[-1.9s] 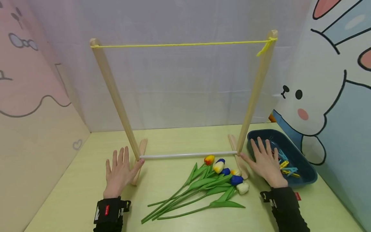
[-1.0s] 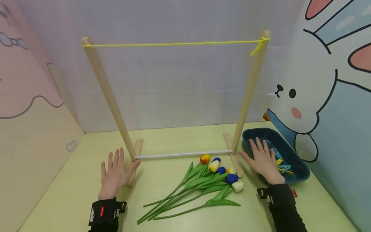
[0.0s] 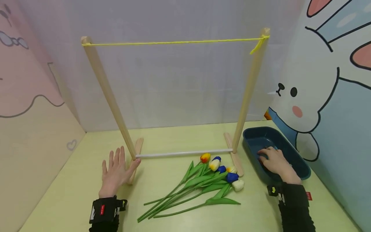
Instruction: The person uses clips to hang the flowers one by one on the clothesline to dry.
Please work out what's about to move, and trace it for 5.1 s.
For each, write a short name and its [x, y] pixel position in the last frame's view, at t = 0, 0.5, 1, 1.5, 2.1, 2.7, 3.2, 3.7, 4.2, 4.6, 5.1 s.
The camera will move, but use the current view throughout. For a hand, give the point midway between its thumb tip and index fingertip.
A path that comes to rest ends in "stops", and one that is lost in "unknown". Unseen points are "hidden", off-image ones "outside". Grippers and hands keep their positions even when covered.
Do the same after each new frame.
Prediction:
orange-red tulip: [180, 184] [180, 184] [180, 184] [180, 184] [180, 184] [180, 184] [177, 185] [169, 177] [164, 166] [156, 152] [150, 146]
red clothespin: hidden [267, 150] [266, 151] [260, 146] [245, 137] [239, 141] [243, 141] stops
right hand: [259, 156] [261, 160] [262, 162] [260, 148] [242, 134] [238, 134] [245, 134] stops

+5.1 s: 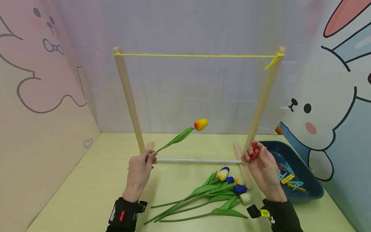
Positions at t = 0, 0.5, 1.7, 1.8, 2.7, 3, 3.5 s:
orange-red tulip: [161, 149] [158, 145] [151, 141] [150, 139] [146, 118] [145, 111] [146, 104]
red clothespin: [254, 151] [254, 151] [245, 144] [244, 140] [211, 104] [200, 91] [179, 67]
left hand: [156, 155] [145, 146] [137, 137] [137, 135] [141, 113] [142, 105] [145, 97]
right hand: [256, 145] [255, 146] [245, 138] [244, 135] [211, 103] [198, 91] [179, 68]

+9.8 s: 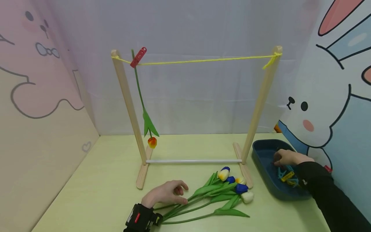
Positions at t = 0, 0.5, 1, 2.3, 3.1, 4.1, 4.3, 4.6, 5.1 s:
cream-yellow tulip: [190, 197] [190, 197] [190, 197] [190, 197] [190, 197] [190, 198] [189, 196] [187, 195] [186, 188]
dark purple clothespin: [277, 164] hidden hidden [277, 150] [243, 142] [249, 142] stops

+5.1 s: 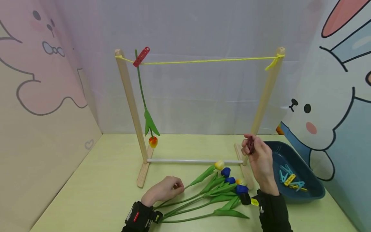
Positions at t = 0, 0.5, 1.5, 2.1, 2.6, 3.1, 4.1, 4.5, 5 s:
cream-yellow tulip: [187, 188] [183, 167] [173, 153] [168, 152] [161, 151] [162, 152] [161, 128] [162, 117] [162, 108]
dark purple clothespin: [250, 144] [246, 144] [246, 145] [246, 145] [245, 145] [245, 142] [217, 101] [206, 87] [189, 71]
left hand: [183, 191] [176, 171] [168, 158] [161, 155] [156, 151] [154, 153] [161, 124] [163, 114] [164, 105]
right hand: [250, 136] [246, 139] [245, 140] [245, 140] [244, 140] [243, 136] [217, 100] [206, 87] [190, 70]

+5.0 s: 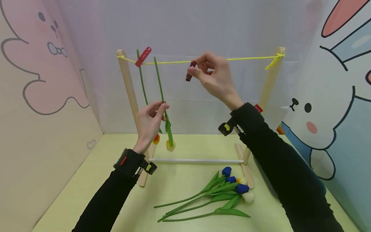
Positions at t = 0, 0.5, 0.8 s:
dark purple clothespin: [191, 71] [177, 57] [170, 53]
right hand: [191, 69] [177, 49] [171, 44]

